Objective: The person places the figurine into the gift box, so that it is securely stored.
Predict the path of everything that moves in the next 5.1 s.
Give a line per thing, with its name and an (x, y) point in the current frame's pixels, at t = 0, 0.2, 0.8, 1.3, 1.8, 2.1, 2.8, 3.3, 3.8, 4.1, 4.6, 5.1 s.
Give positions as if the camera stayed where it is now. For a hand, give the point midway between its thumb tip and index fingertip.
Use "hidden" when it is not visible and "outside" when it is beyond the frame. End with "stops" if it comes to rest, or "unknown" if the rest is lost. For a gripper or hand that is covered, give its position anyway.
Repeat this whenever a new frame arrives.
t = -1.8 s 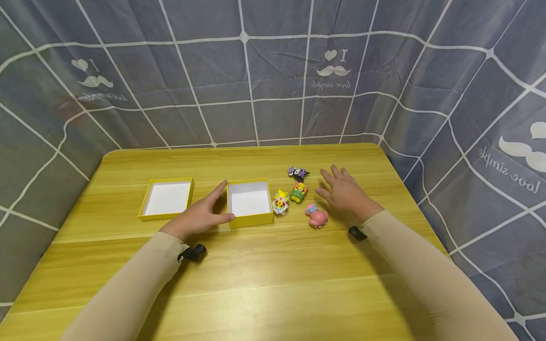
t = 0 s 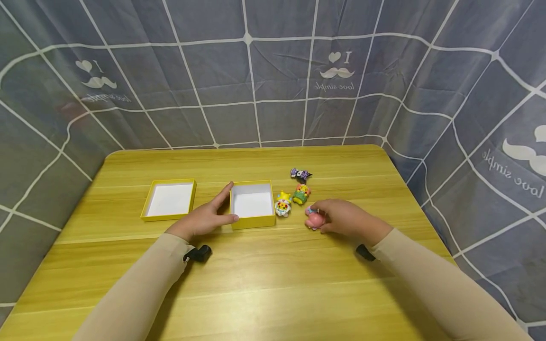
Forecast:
pink bunny figurine: (315, 219) (313, 220) (312, 221) (309, 211) (299, 197) (287, 190) (263, 192) (248, 196) (242, 204) (240, 207) stops
right hand: (313, 222) (311, 221) (309, 224) (305, 216) (295, 201) (284, 191) (262, 190) (247, 192) (238, 204) (237, 208) stops

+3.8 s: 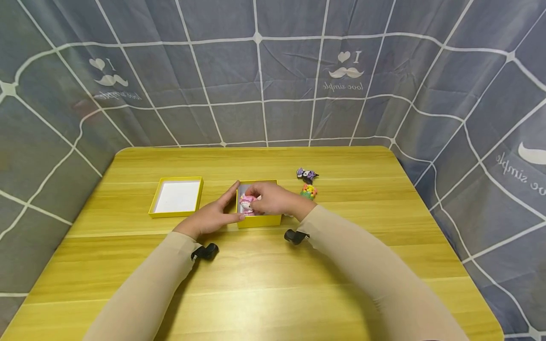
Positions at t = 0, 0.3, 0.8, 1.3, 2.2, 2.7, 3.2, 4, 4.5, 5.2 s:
right hand: (245, 203) (244, 207) (243, 208) (246, 209) (246, 209) (246, 209) (245, 205) (274, 179) (283, 184) (287, 192)

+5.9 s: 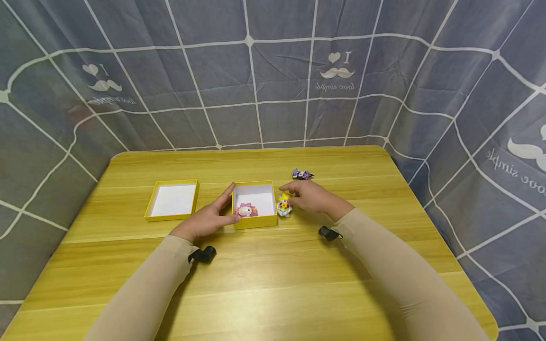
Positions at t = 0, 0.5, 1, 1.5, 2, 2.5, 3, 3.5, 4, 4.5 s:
right hand: (280, 195) (280, 196) (283, 200) (286, 205) (287, 213) (284, 211) (285, 212) (285, 211) (286, 211) (284, 206)

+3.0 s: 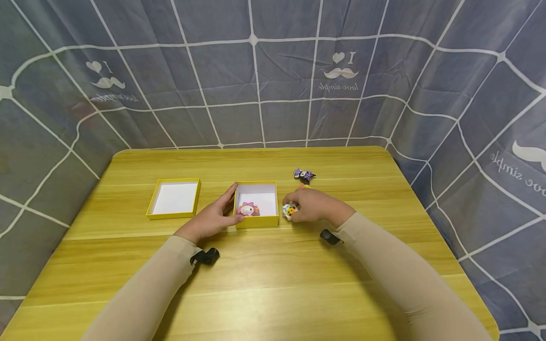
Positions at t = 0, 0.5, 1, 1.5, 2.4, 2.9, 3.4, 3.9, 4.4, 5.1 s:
yellow and white Pikachu figurine: (290, 210) (291, 209) (291, 209) (292, 204) (271, 186) (265, 192) (264, 194) (265, 196) (265, 200) (266, 205)
right hand: (286, 212) (287, 211) (288, 211) (286, 206) (266, 184) (261, 190) (258, 193) (259, 196) (259, 201) (261, 207)

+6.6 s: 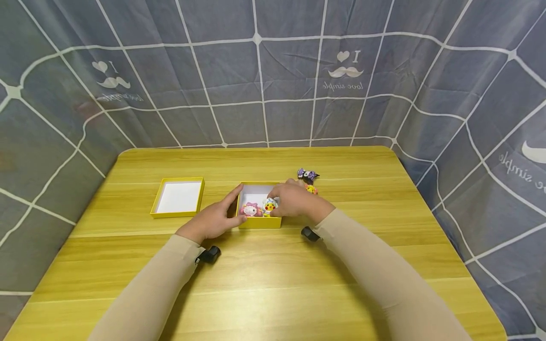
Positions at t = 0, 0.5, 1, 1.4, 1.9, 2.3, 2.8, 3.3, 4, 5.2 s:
right hand: (266, 208) (266, 208) (265, 208) (265, 208) (265, 209) (265, 208) (266, 208) (264, 200) (289, 174) (306, 172)

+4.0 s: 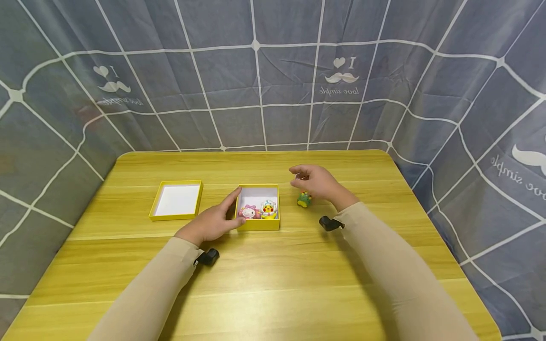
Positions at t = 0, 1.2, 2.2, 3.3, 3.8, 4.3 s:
right hand: (287, 177) (303, 174) (304, 177) (303, 177) (301, 177) (297, 172)

